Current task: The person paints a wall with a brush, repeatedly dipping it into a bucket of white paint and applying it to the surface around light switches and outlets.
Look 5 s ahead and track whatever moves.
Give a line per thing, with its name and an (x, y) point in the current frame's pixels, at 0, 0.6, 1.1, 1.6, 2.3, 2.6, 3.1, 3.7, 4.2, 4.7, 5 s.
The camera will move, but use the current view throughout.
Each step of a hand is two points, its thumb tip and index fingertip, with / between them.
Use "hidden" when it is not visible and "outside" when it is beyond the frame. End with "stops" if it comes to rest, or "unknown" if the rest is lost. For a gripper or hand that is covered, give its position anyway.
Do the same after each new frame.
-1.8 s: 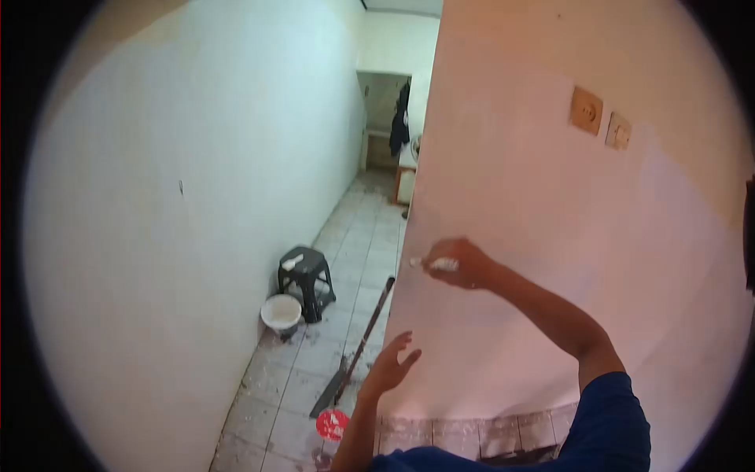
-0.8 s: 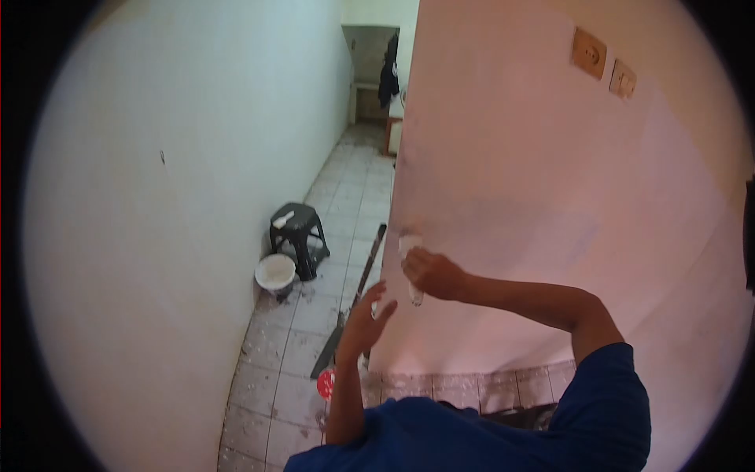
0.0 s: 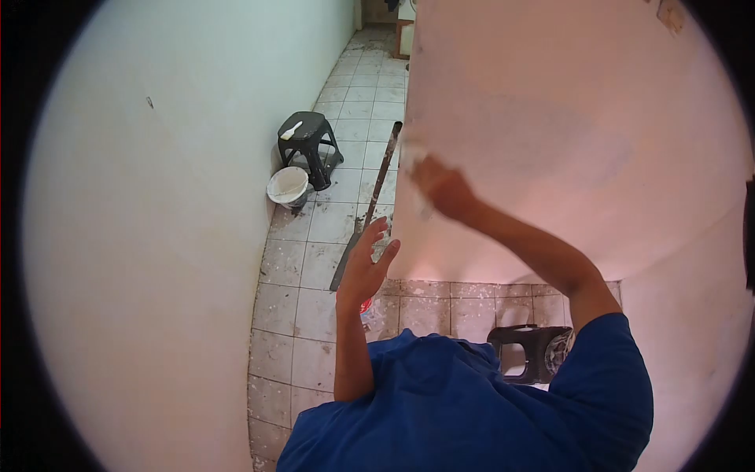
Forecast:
white paint-covered paintbrush: (420, 171) (445, 174) (552, 143) (517, 266) (590, 386) (596, 363) (576, 355) (614, 323) (552, 280) (505, 278) (531, 261)
left hand: (396, 245)/(384, 223) (409, 251)/(397, 229) (463, 238)/(453, 215) (467, 257)/(466, 238) (578, 348)/(578, 336) (574, 356)/(577, 341) (569, 356)/(575, 341) (543, 306)/(535, 292) (506, 287)/(501, 276) (485, 277)/(486, 268) (476, 284)/(476, 276)
right hand: (421, 182)/(420, 178) (441, 175)/(439, 170) (558, 146)/(558, 141) (522, 264)/(521, 263) (593, 385)/(590, 385) (595, 361)/(595, 360) (575, 353)/(574, 354) (620, 327)/(618, 325) (556, 282)/(556, 281) (508, 276)/(508, 276) (536, 261)/(536, 260)

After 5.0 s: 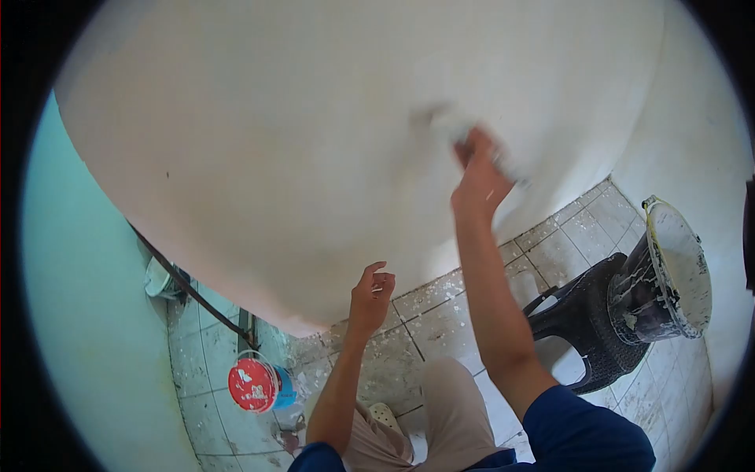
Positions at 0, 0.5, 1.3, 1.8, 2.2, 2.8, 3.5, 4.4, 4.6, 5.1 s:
white paint-covered paintbrush: (470, 139) (442, 262) (423, 219) (406, 287) (384, 232) (402, 222) (374, 242) (405, 283) (481, 271) (728, 256)
left hand: (392, 280)/(385, 265) (375, 281)/(367, 266) (345, 280)/(340, 269) (336, 278)/(331, 269) (324, 274)/(320, 265) (340, 272)/(335, 263) (305, 277)/(300, 270) (330, 274)/(325, 266) (387, 284)/(384, 274) (671, 292)/(667, 252)
right hand: (479, 130)/(479, 131) (444, 255)/(447, 255) (426, 210)/(433, 206) (405, 276)/(407, 275) (393, 237)/(393, 232) (408, 224)/(408, 220) (379, 244)/(380, 238) (408, 283)/(410, 280) (484, 271)/(485, 269) (728, 253)/(725, 253)

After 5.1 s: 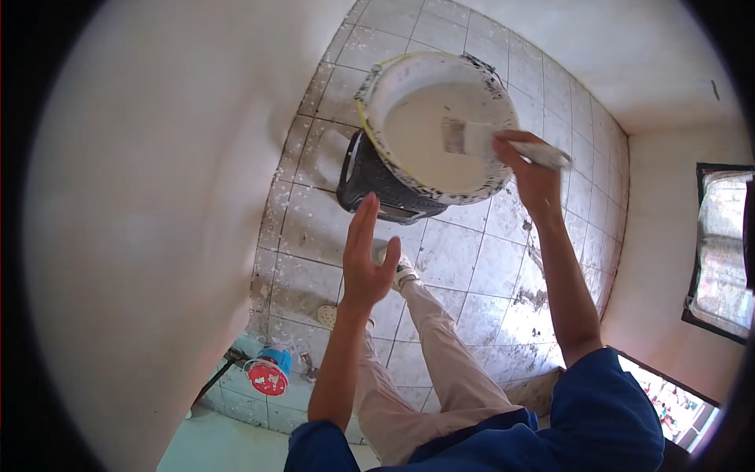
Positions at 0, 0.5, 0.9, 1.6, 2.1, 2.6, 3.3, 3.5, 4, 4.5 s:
white paint-covered paintbrush: (501, 145) (436, 138) (481, 107) (202, 386) (206, 346) (241, 331) (233, 360) (186, 415) (209, 384) (237, 373)
left hand: (395, 237)/(376, 201) (431, 193)/(411, 160) (414, 221)/(392, 188) (241, 417)/(227, 410) (253, 411)/(240, 408) (259, 412)/(247, 409) (257, 427)/(245, 425) (254, 435)/(242, 432) (259, 436)/(247, 433) (258, 441)/(247, 438)
right hand: (500, 145)/(497, 139) (436, 141)/(434, 137) (490, 103)/(485, 96) (204, 389)/(203, 376) (201, 347)/(201, 338) (231, 327)/(232, 322) (225, 359)/(225, 352) (184, 418)/(180, 407) (206, 385)/(206, 378) (230, 373)/(230, 367)

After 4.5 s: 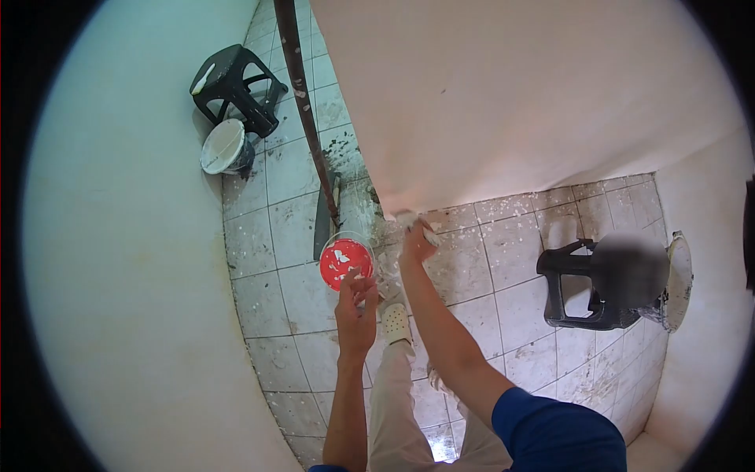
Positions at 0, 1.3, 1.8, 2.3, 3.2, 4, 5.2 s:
white paint-covered paintbrush: (418, 228) (701, 307) (672, 285) (672, 286) (497, 231) (420, 223) (421, 218)
left hand: (373, 292)/(361, 272) (659, 286)/(657, 269) (675, 301)/(675, 276) (671, 300)/(675, 274) (435, 260)/(424, 246) (400, 261)/(390, 260) (392, 252)/(377, 251)
right hand: (419, 218)/(419, 217) (702, 307)/(701, 305) (671, 287)/(670, 285) (671, 285)/(672, 283) (510, 236)/(507, 230) (422, 222)/(423, 216) (422, 216)/(422, 211)

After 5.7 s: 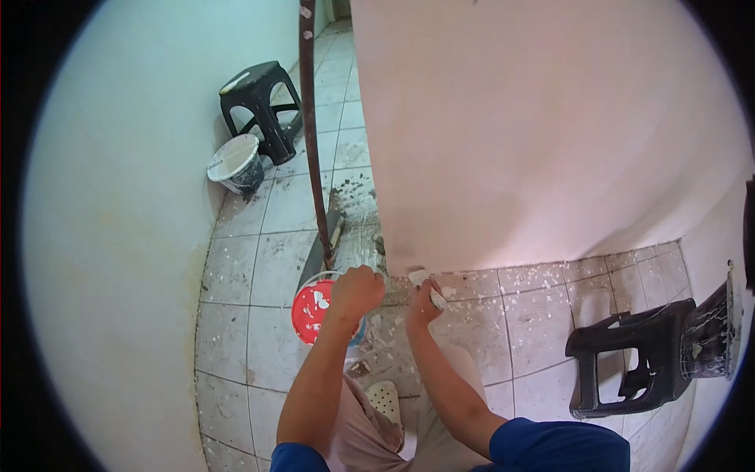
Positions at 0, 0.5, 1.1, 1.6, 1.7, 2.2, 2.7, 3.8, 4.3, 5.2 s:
white paint-covered paintbrush: (427, 287) (419, 226) (447, 181) (526, 199) (551, 177) (524, 214) (496, 279) (502, 226) hidden (728, 327)
left hand: (376, 275)/(365, 282) (363, 266)/(353, 273) (372, 268)/(359, 273) (404, 269)/(388, 273) (402, 271)/(386, 276) (401, 273)/(383, 277) (440, 286)/(418, 285) (442, 297)/(436, 297) (652, 387)/(636, 379) unknown
right hand: (426, 274)/(427, 271) (422, 225)/(424, 218) (449, 179)/(450, 171) (537, 190)/(533, 183) (555, 182)/(553, 175) (534, 210)/(531, 206) (500, 265)/(499, 269) (514, 225)/(515, 221) unknown

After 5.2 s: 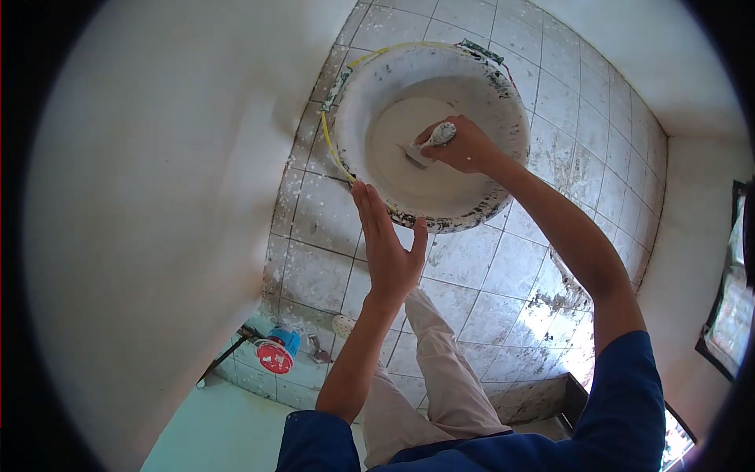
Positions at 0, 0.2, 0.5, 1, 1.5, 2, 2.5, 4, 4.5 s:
white paint-covered paintbrush: (429, 142) (445, 128) (468, 113) (254, 297) (278, 277) (276, 281) (271, 290) (262, 296) (261, 301)
left hand: (422, 221)/(369, 187) (422, 221)/(368, 186) (392, 239)/(347, 204) (285, 345)/(269, 334) (287, 311)/(284, 306) (286, 311)/(284, 307) (287, 318)/(285, 314) (287, 322)/(283, 318) (289, 327)/(285, 322)
right hand: (428, 152)/(423, 143) (445, 125)/(439, 121) (499, 105)/(478, 92) (259, 298)/(257, 289) (278, 277)/(280, 271) (275, 282)/(277, 277) (267, 291)/(268, 285) (260, 296)/(258, 294) (256, 302)/(256, 299)

